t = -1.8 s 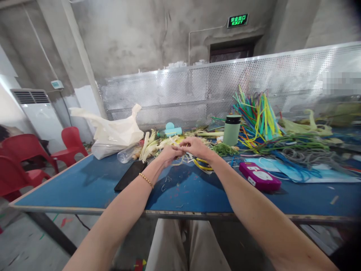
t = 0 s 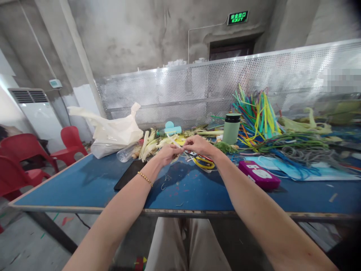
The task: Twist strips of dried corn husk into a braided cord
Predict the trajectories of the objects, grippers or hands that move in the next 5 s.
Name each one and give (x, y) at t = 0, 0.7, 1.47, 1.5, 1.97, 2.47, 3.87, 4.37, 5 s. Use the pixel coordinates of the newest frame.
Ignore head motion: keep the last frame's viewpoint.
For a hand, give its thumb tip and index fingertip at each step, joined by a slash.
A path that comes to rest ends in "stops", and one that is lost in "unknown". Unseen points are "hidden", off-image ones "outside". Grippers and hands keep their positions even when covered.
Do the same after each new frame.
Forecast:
pale corn husk braid: (179, 146) (181, 149) (179, 147) (179, 147) (177, 147) (175, 146) (170, 146) (168, 143) (165, 139)
left hand: (186, 150)/(181, 153) (184, 151)/(183, 150) (181, 147)/(179, 146) (181, 147)/(180, 146) (180, 148)/(177, 148) (179, 146)/(175, 145) (172, 144)/(168, 145) unknown
right hand: (184, 149)/(185, 151) (184, 148)/(184, 149) (183, 149)/(183, 153) (183, 149)/(183, 153) (179, 149)/(179, 153) (177, 148)/(179, 151) (170, 153)/(172, 157) (200, 122)/(197, 130) (191, 133)/(189, 137)

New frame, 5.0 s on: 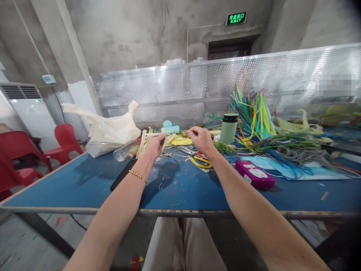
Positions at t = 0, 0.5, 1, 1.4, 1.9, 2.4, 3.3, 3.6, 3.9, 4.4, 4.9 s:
pale corn husk braid: (162, 139) (161, 137) (161, 137) (163, 138) (164, 139) (167, 140) (166, 140) (172, 141) (166, 140) stops
thin greenish husk strand: hidden hidden hidden hidden (178, 155) (180, 152) (186, 144) (183, 147) (186, 147) (189, 150) (185, 157)
left hand: (167, 134)/(163, 136) (164, 133)/(160, 136) (164, 134)/(161, 136) (165, 135)/(162, 137) (166, 136)/(163, 138) (172, 140)/(171, 140) (169, 140)/(169, 138) (176, 139)/(176, 137) (168, 136)/(168, 135) (167, 138)/(166, 138) (169, 139)/(165, 140)
right hand: (189, 132)/(188, 137) (175, 155)/(171, 156) (176, 151)/(173, 152) (184, 144)/(182, 142) (186, 151)/(181, 150) (186, 144)/(184, 142) (184, 137)/(189, 141) (182, 140)/(188, 144) (184, 139)/(189, 143) (190, 145)/(193, 150) (187, 157)/(194, 158)

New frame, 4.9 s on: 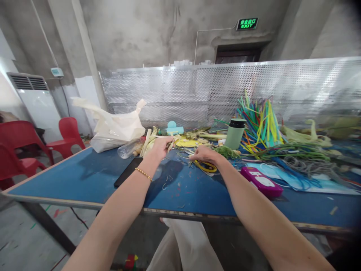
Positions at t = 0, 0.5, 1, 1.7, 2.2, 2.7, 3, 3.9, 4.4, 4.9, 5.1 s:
pale corn husk braid: (171, 142) (172, 141) (171, 141) (166, 139) (181, 147) (184, 147) (184, 147) (184, 148) (184, 147) (184, 150) (185, 150)
thin greenish husk strand: (190, 159) (192, 149) (202, 141) (190, 146) hidden hidden hidden hidden hidden hidden hidden
left hand: (175, 140)/(171, 141) (175, 141)/(172, 140) (175, 140)/(172, 140) (170, 136)/(166, 136) (185, 146)/(182, 147) (187, 147)/(185, 146) stops
right hand: (191, 160)/(198, 161) (194, 147)/(196, 150) (203, 140)/(202, 141) (192, 145)/(190, 144) (185, 145)/(185, 148) (185, 147)/(186, 149) (186, 147)/(187, 149) (186, 146)/(189, 147) (186, 142)/(187, 145) stops

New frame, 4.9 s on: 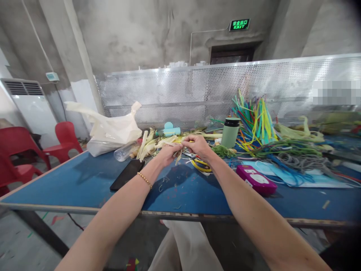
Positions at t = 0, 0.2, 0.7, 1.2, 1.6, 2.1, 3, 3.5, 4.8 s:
left hand: (184, 146)/(181, 146) (185, 146)/(181, 147) (184, 146)/(183, 146) (181, 149)/(178, 148) (184, 153)/(180, 154) (186, 150)/(181, 151) (180, 148)/(177, 149) (182, 145)/(179, 146) (181, 144)/(177, 144)
right hand: (182, 143)/(184, 145) (182, 142)/(185, 144) (182, 141)/(185, 143) (187, 138)/(187, 142) (182, 149)/(181, 151) (182, 146)/(182, 147) (185, 141)/(185, 146) (181, 150)/(182, 154) (179, 147)/(183, 148)

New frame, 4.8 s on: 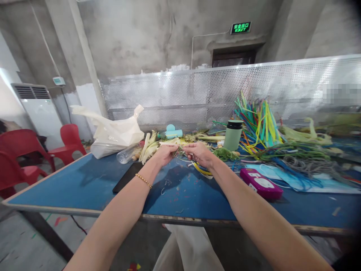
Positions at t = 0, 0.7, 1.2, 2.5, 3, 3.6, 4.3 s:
pale corn husk braid: (180, 149) (180, 149) (182, 147) (180, 149) (180, 149) (179, 150) (172, 146)
right hand: (180, 150)/(184, 151) (185, 154)/(181, 148) (182, 145)/(184, 149) (183, 148)/(182, 148) (184, 148)/(182, 148) (183, 150)/(181, 150) (175, 156)/(171, 159)

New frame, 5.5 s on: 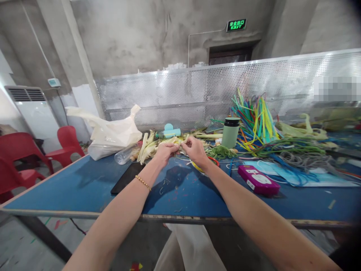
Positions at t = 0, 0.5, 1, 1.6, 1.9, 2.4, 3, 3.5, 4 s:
right hand: (182, 144)/(186, 146) (182, 145)/(185, 145) (180, 142)/(185, 147) (183, 149)/(186, 153) (184, 150)/(180, 150) (181, 146)/(183, 147) (182, 146)/(185, 148) (180, 146)/(181, 149) (179, 148)/(180, 150)

